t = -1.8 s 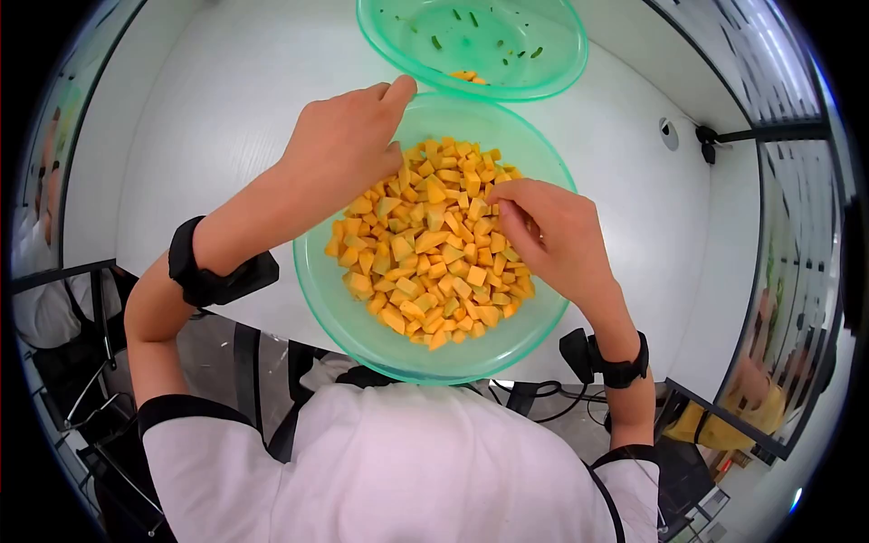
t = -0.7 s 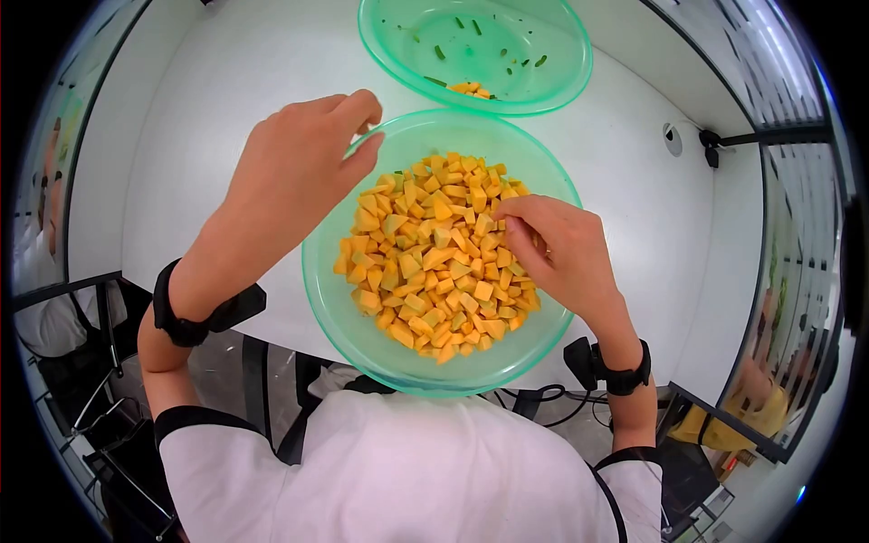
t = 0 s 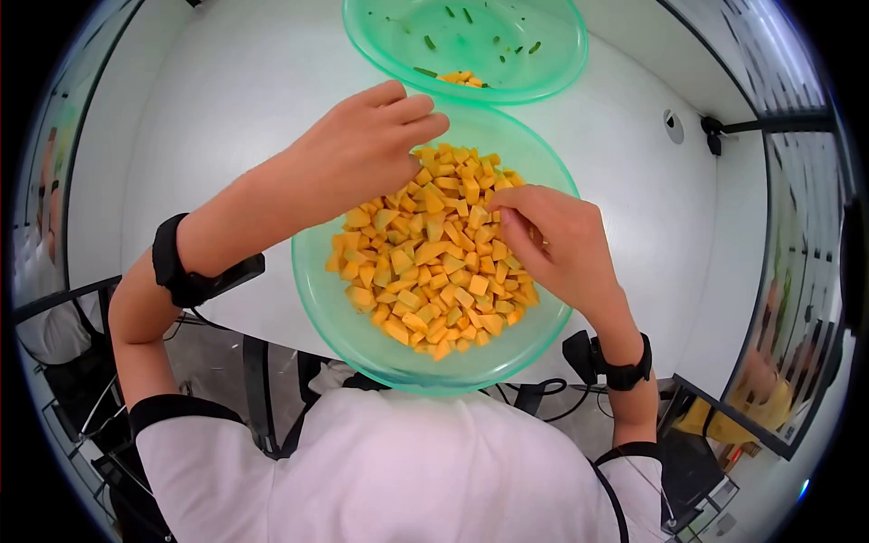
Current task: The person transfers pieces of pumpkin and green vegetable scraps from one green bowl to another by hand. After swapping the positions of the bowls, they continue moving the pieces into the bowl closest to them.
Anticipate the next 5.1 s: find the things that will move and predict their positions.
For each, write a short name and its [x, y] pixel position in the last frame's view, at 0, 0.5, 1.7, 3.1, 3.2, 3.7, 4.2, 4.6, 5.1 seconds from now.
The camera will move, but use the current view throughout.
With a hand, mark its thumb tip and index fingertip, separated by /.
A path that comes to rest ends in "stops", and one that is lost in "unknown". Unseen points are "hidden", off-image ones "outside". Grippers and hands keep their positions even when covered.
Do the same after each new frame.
left hand: [378, 172]/[380, 165] [373, 176]/[383, 166] [381, 171]/[386, 167] [437, 70]/[440, 60] [435, 66]/[439, 57] [434, 62]/[438, 51] [446, 82]/[445, 68] [410, 88]/[421, 77] [427, 83]/[419, 71]

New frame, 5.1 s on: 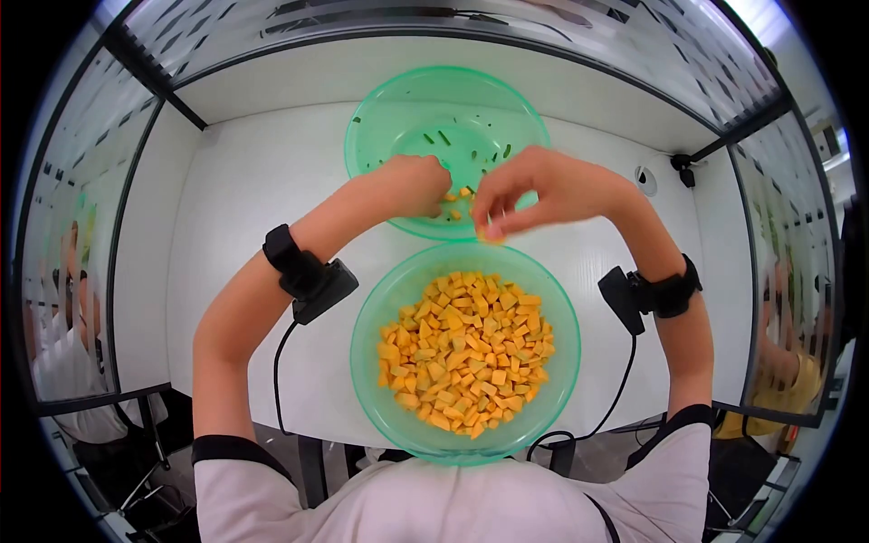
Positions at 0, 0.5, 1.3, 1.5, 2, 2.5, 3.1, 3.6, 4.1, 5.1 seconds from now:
narrow pumpkin piece: hidden hidden [429, 183] [428, 183] [434, 207] stops
green vegetable scrap: hidden hidden hidden [423, 176] [432, 183] [440, 179] hidden hidden [440, 189] [431, 179]
left hand: [429, 213]/[420, 203] [454, 269]/[447, 257] [421, 177]/[421, 173] [415, 180]/[421, 172] [428, 172]/[434, 171] [433, 185]/[457, 182] [436, 204]/[439, 199] [436, 205]/[441, 198] [434, 195]/[434, 185] [428, 169]/[427, 176]
right hand: [492, 239]/[482, 229] [483, 194]/[486, 191] [470, 195]/[465, 190] [469, 185]/[469, 181] [522, 323]/[498, 309] [502, 320]/[489, 300] [498, 311]/[490, 298] [497, 304]/[488, 294] [494, 298]/[486, 290] [488, 281]/[483, 278]

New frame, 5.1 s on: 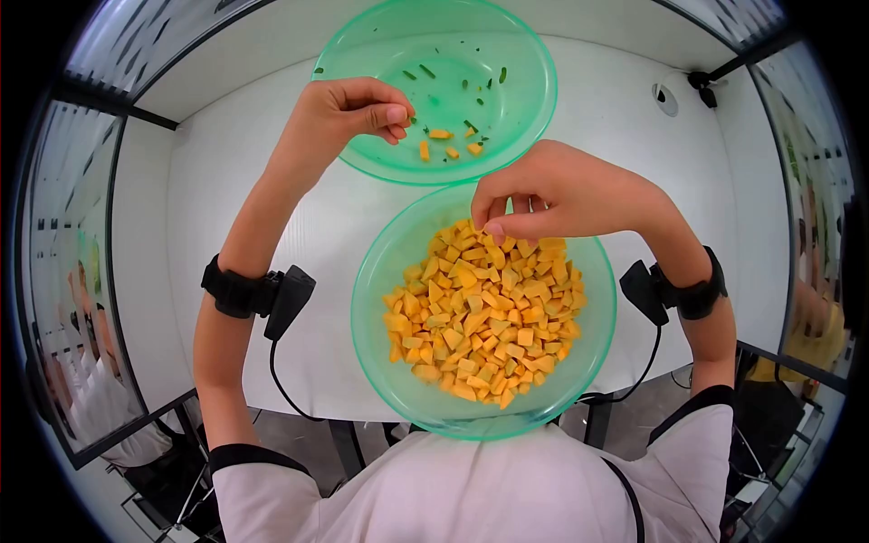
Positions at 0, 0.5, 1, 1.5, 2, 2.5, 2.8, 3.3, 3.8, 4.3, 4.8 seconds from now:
long pumpkin piece: [440, 134] [440, 134] [440, 134] [441, 134] [442, 134] [434, 114] hidden hidden hidden hidden hidden
small pumpkin cube: [474, 148] [474, 148] [474, 148] [474, 148] [474, 148] [474, 148] [474, 148] [474, 148] [484, 177] [500, 225] hidden
thin pumpkin sliver: [470, 132] [470, 132] [470, 132] [472, 133] [474, 134] [478, 137] [504, 209] hidden hidden hidden hidden
left hand: [403, 107]/[405, 115] [382, 95]/[387, 89] [417, 158]/[426, 122] [419, 183]/[425, 158] [427, 141]/[432, 130] [420, 122]/[413, 109] [442, 181]/[445, 166] [442, 152]/[445, 141] [409, 184]/[407, 166] [334, 75]/[316, 66] [327, 71]/[317, 54]
right hand: [496, 231]/[491, 226] [498, 224]/[495, 228] [484, 129]/[485, 134] [481, 131]/[482, 125] [480, 128]/[472, 120] [491, 145]/[483, 130] [518, 200]/[517, 194] [493, 145]/[494, 143] [482, 146]/[474, 141] [508, 215]/[493, 211] [521, 217]/[547, 199]

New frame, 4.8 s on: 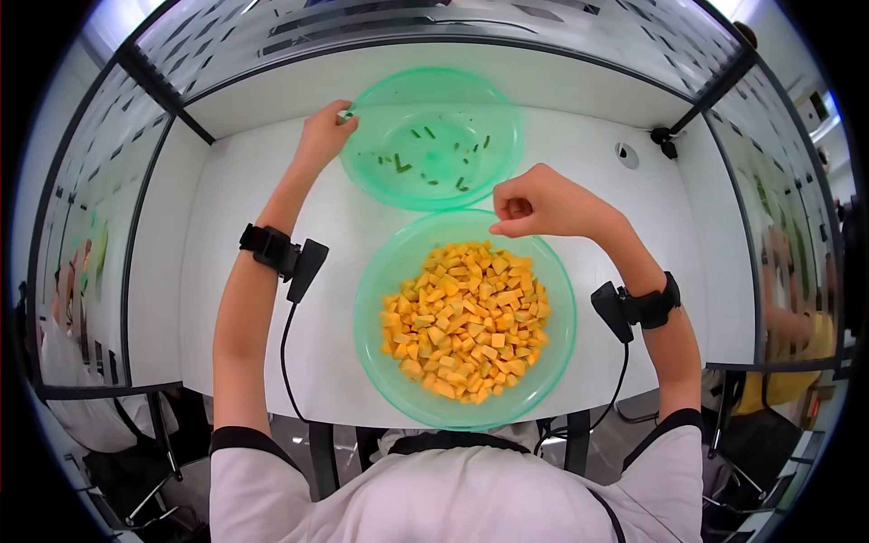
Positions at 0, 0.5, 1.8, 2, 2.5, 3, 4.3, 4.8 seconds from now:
green bowl full of diced pumpkin: [466, 320] [468, 315] [486, 148] stops
green bowl with vegetable scraps: [432, 140] [367, 158] [463, 328] [477, 322] stops
small pumpkin cube: hidden hidden hidden hidden hidden hidden [515, 135] [523, 248]
left hand: [357, 121]/[350, 106] [298, 139]/[294, 127] [438, 233]/[424, 224] [415, 198]/[399, 198] [407, 134]/[415, 131] [422, 134]/[424, 123] [446, 143]/[442, 139] [440, 143]/[441, 135]
right hand: [495, 234]/[515, 222] [517, 236]/[542, 234] [559, 143]/[564, 169] [557, 155]/[576, 165] [535, 156]/[534, 147] [519, 153]/[519, 149] [517, 133]/[521, 128] [530, 246]/[519, 231]

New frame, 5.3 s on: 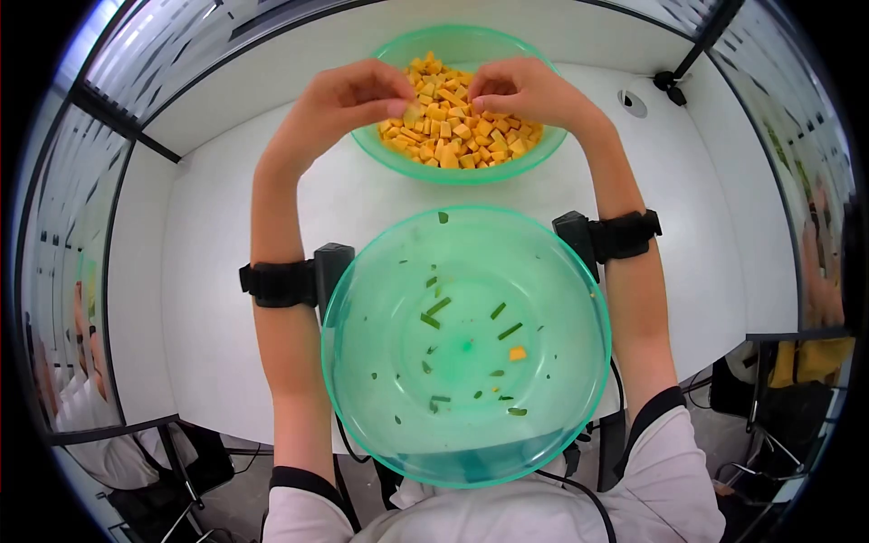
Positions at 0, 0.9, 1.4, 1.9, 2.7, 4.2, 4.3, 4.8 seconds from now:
green bowl with vegetable scraps: [466, 346] [466, 346] [466, 346] [495, 326] stops
rectangular pumpkin piece: [413, 111] [492, 322] stops
triangular pumpkin wedge: hidden hidden hidden hidden hidden [474, 104] [499, 139] [544, 219]
left hand: [404, 110]/[407, 100] [427, 114]/[426, 109] [432, 163]/[430, 129] [442, 210]/[454, 164] [402, 84]/[403, 77] [418, 100]/[411, 87] [420, 95]/[417, 85] [425, 171]/[420, 143]
right hand: [478, 104]/[474, 99] [481, 113]/[473, 106] [468, 122]/[463, 106] [474, 124]/[465, 108] [452, 93]/[444, 81] [481, 97]/[473, 82] [508, 128]/[496, 113] [559, 214]/[542, 196]

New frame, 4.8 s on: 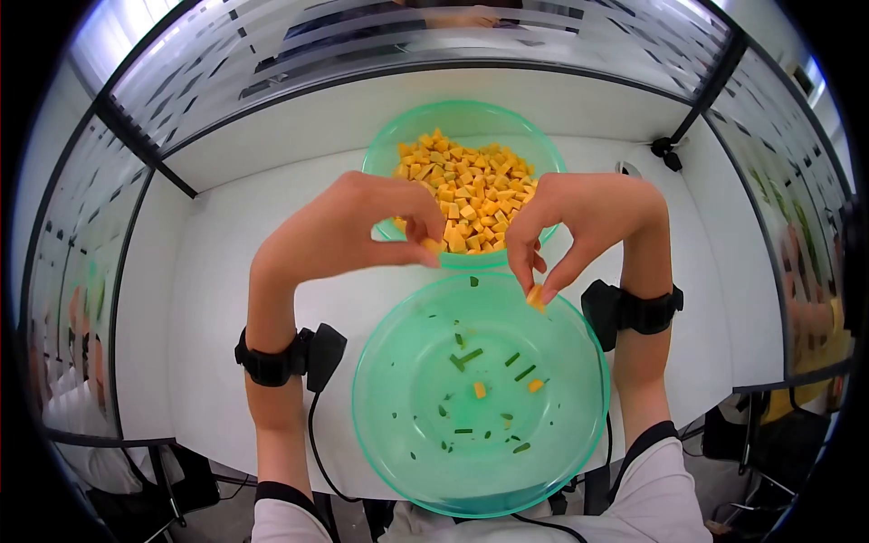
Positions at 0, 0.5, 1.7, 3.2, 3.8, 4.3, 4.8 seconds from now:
triangular pumpkin wedge: [536, 297] [492, 406] stops
small pumpkin chunk: [432, 247] [462, 363] [471, 371] stops
oblong pumpkin chunk: hidden hidden [523, 277] [483, 375] stops
pumpkin cube: hidden hidden hidden [451, 311] [522, 344] stops
pointed pumpkin chunk: hidden hidden hidden hidden [517, 175] [528, 303] [498, 369]
left hand: [431, 263]/[428, 238] [457, 332]/[463, 299] [437, 219]/[451, 202] [440, 322]/[450, 298] [452, 211]/[460, 202] [456, 214]/[463, 206] [449, 219]/[458, 211]
right hand: [546, 305]/[532, 288] [526, 191]/[522, 179] [515, 240]/[502, 228] [543, 192]/[531, 183] [520, 180]/[524, 168] [536, 285]/[512, 267] [510, 194]/[505, 179]

